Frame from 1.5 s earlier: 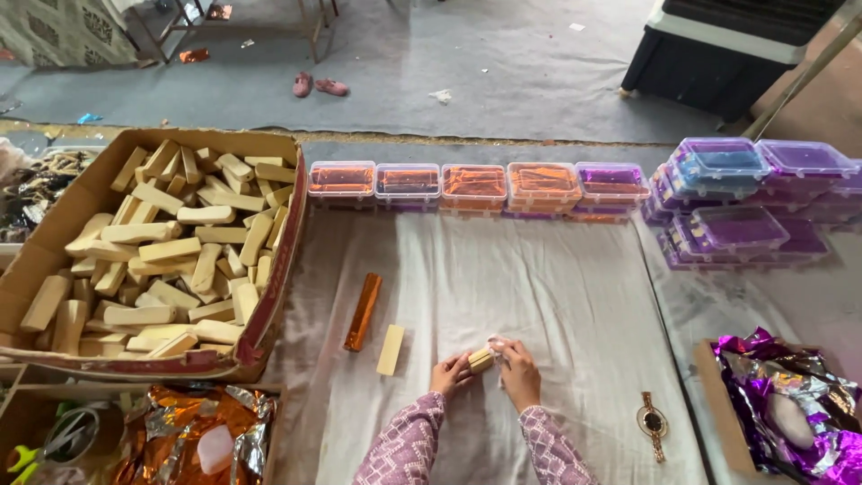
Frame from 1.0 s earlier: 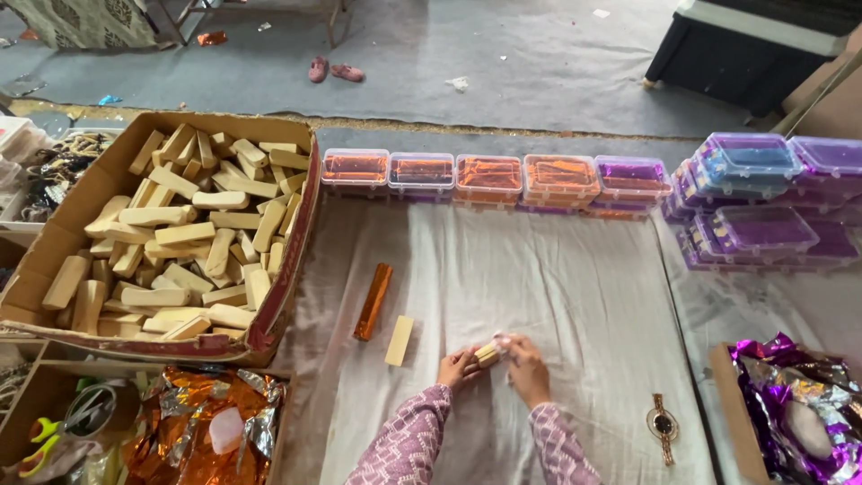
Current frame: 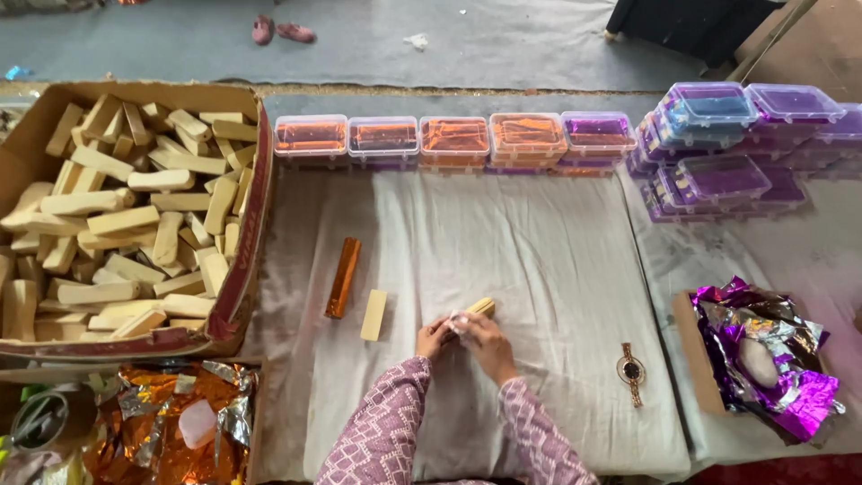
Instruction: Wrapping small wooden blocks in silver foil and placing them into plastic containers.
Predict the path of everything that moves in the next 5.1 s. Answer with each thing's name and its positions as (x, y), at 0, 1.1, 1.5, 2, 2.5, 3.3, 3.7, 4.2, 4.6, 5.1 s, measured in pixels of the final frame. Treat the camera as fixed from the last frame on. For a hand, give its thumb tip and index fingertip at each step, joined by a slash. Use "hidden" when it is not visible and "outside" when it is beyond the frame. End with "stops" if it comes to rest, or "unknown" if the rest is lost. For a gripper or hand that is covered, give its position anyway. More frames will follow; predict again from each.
small pink cloth: (458, 322) (472, 318) (457, 327) (462, 324) (468, 319) (467, 319) (461, 324) (463, 319) (481, 310) (480, 309)
right hand: (463, 334)/(457, 320) (475, 327)/(471, 311) (466, 340)/(458, 323) (468, 334)/(461, 319) (473, 333)/(467, 317) (474, 331)/(465, 315) (471, 335)/(462, 317) (467, 331)/(457, 316) (482, 319)/(473, 304) (485, 321)/(473, 305)

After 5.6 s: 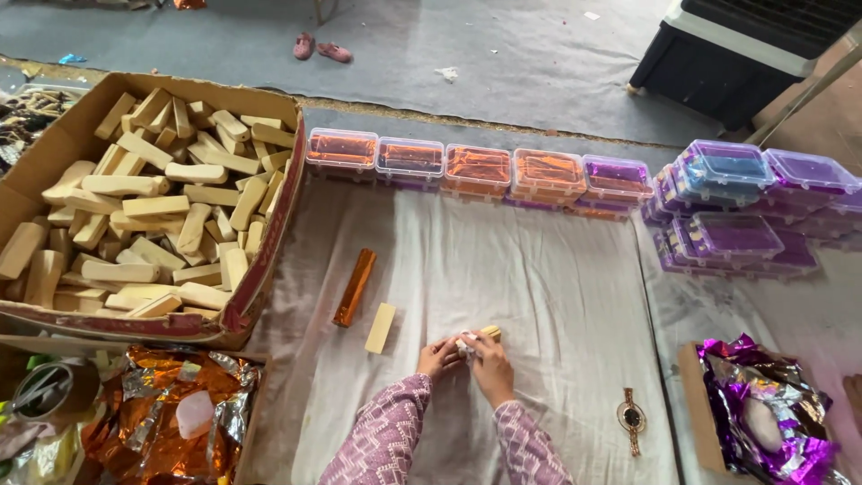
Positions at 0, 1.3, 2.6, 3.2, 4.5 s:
pale wooden block: (481, 338) (480, 342) (474, 341) (456, 349) (463, 340)
small pink cloth: (465, 344) (476, 342) (472, 340) (470, 342) (479, 322)
right hand: (475, 354)/(463, 333) (482, 347)/(474, 332) (479, 348)/(468, 336) (471, 341)/(470, 324) (480, 337)/(478, 323)

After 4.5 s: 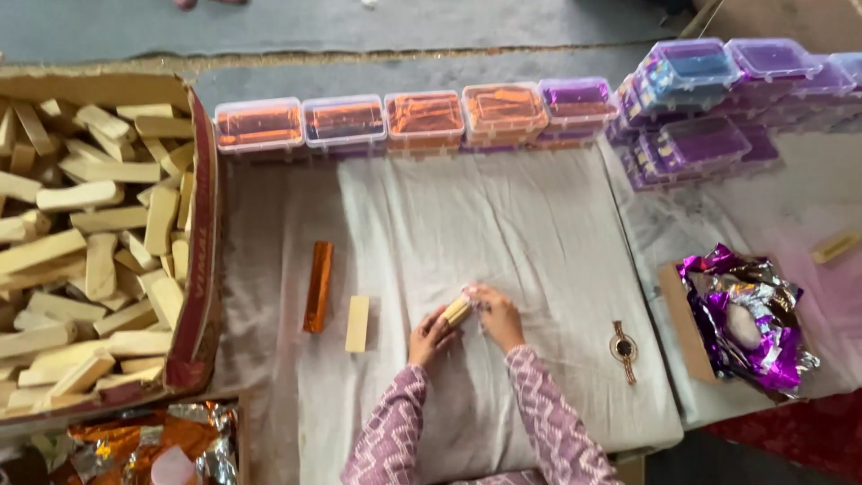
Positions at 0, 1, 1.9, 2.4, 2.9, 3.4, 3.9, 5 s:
pale wooden block: (455, 311) (456, 310) (460, 309) (459, 313) (457, 314) (472, 305) (471, 304) (467, 310)
small pink cloth: (470, 294) (457, 306) (456, 315) (469, 303) (471, 326) (454, 325) (448, 327) (456, 322)
right hand: (474, 309)/(469, 295) (465, 313)/(451, 300) (460, 320)/(451, 311) (467, 304)/(464, 299) (461, 312)/(462, 305) (454, 320)/(452, 316) (447, 325)/(447, 320) (456, 318)/(455, 317)

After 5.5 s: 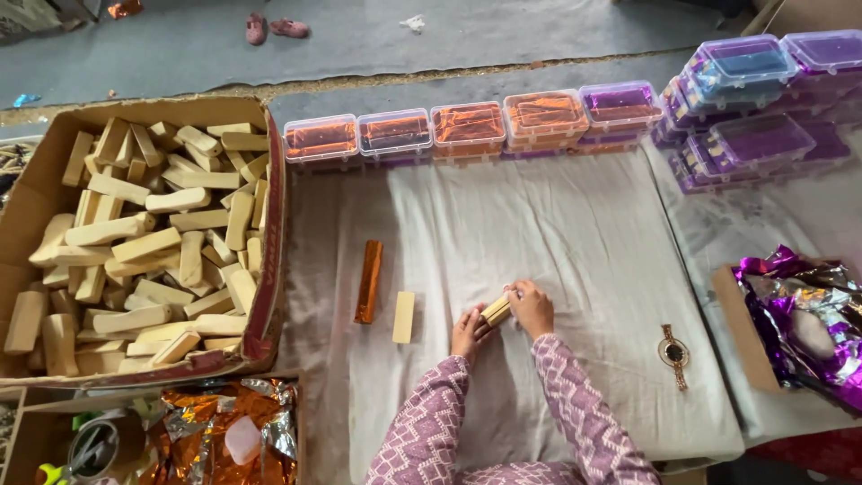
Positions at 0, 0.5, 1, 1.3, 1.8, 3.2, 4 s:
pale wooden block: (497, 310) (497, 310) (497, 309) (494, 311) (492, 307) (515, 296) (497, 293)
small pink cloth: (512, 295) (512, 300) (503, 308) (505, 305) (513, 295) (534, 294) (509, 297)
left hand: (475, 311)/(482, 305) (480, 315)/(484, 305) (476, 313)/(482, 306) (476, 311)/(483, 304) (471, 308)/(478, 302) (503, 310)/(497, 294) (488, 313)/(482, 299)
right hand: (509, 290)/(509, 289) (507, 295)/(506, 291) (499, 311)/(496, 308) (503, 304)/(503, 299) (509, 291)/(506, 288) (533, 280)/(528, 276) (508, 316)/(497, 298)

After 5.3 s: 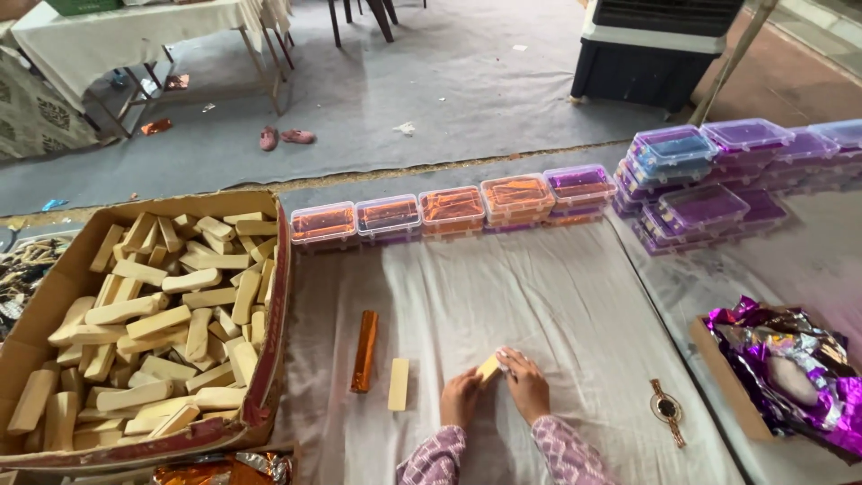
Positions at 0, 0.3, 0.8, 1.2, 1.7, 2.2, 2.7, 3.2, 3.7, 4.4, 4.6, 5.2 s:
small pink cloth: (504, 358) (507, 360) (478, 376) (486, 371) (495, 353) (506, 343) (493, 352) (479, 370) (477, 374) (485, 364) (499, 343) (502, 342)
right hand: (507, 370)/(497, 352) (509, 372)/(501, 356) (483, 386)/(479, 370) (489, 377)/(488, 366) (500, 363)/(496, 350) (507, 352)/(504, 342) (492, 360)/(489, 352) (483, 380)/(482, 373) (479, 381)/(475, 372) (486, 373)/(483, 367) (499, 351)/(497, 342) (504, 349)/(500, 339)

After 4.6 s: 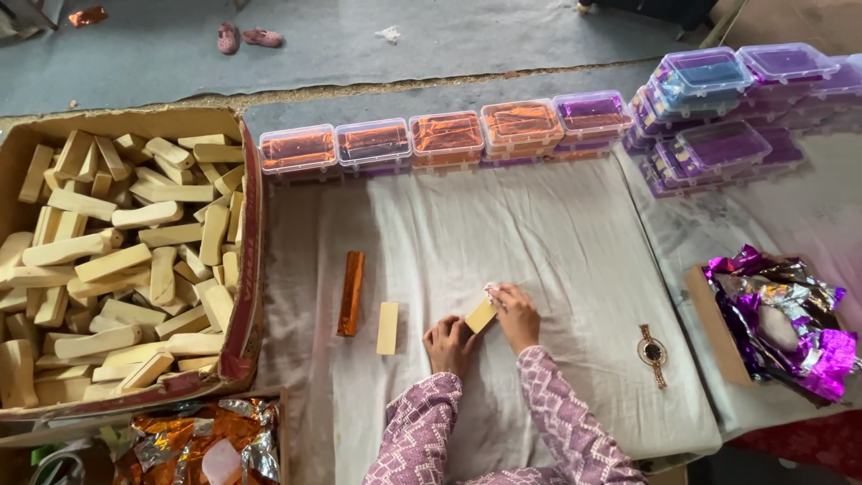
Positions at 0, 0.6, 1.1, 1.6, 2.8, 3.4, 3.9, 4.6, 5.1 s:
small pink cloth: (493, 292) (496, 291) (504, 304) (464, 325) (466, 330) (467, 331) (513, 281) (584, 288) (584, 288)
right hand: (493, 300)/(490, 291) (498, 298)/(494, 288) (507, 308)/(504, 299) (471, 334)/(468, 322) (473, 335)/(472, 324) (472, 332)/(470, 320) (511, 284)/(509, 275) (495, 329)/(486, 288) (490, 309)/(492, 288)

